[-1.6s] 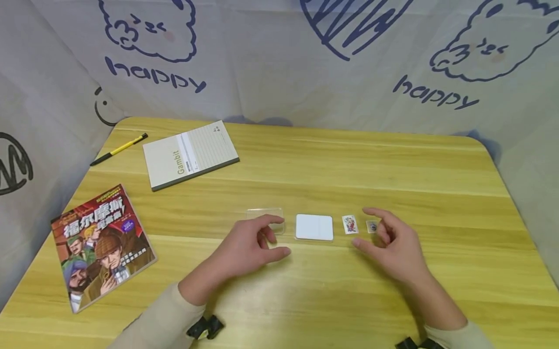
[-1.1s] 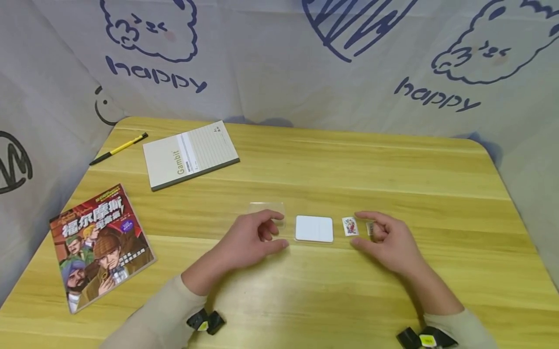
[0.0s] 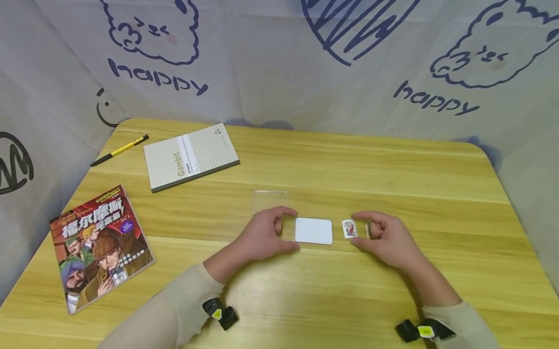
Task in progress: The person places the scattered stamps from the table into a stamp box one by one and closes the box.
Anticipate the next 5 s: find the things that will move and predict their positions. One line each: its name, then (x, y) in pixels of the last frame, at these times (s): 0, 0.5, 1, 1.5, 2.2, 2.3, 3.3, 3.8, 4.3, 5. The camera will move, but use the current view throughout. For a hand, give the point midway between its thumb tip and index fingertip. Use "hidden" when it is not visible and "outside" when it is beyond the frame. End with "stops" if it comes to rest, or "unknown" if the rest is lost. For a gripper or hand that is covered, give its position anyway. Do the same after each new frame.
white stamp with red picture: (349, 229) (349, 229) (348, 229) (349, 228) (336, 228) (335, 228) (310, 229) stops
right hand: (345, 226) (343, 226) (344, 226) (344, 227) (334, 227) (333, 227) (309, 227) stops

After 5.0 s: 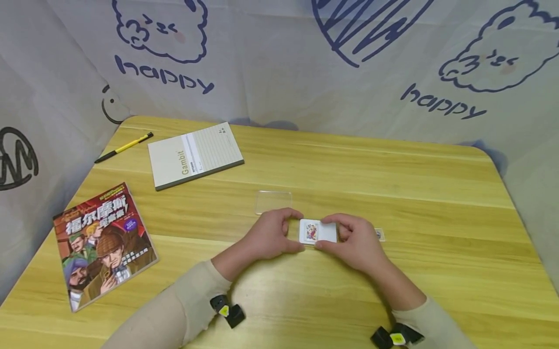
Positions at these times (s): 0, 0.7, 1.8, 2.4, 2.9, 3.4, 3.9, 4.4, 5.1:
small beige stamp with blue picture: (379, 235) hidden (377, 234) (377, 237) (377, 241) (376, 243) (377, 243) (370, 241) (346, 234)
right hand: (314, 231) (345, 232) (369, 234) (368, 235) (370, 237) (371, 239) (371, 241) (366, 239) (342, 233)

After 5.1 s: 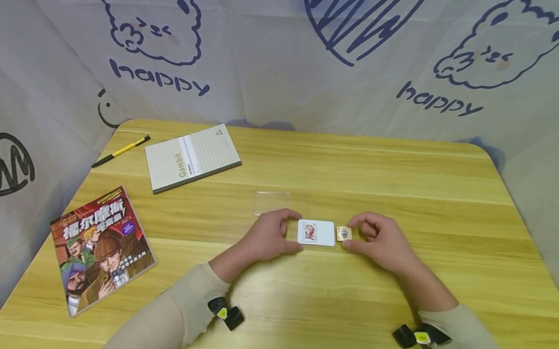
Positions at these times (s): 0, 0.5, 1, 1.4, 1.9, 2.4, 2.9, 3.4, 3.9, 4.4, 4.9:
small beige stamp with blue picture: (344, 234) (331, 232) stops
left hand: (299, 231) (299, 231) (300, 231) (300, 230) (300, 231) (300, 231) (300, 230) (300, 230) (300, 231) (285, 215) (263, 203)
right hand: (340, 232) (329, 231) stops

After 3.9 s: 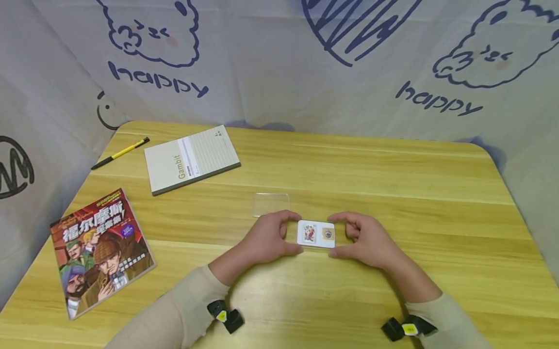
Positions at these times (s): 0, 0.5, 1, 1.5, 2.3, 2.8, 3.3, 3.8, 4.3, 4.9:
clear plastic box lid: (271, 205) (271, 205) (270, 205) (273, 209) (310, 222) (316, 229) (316, 232) stops
left hand: (299, 232) (285, 216) (262, 204) (264, 210) (296, 221) (303, 227) (303, 229) stops

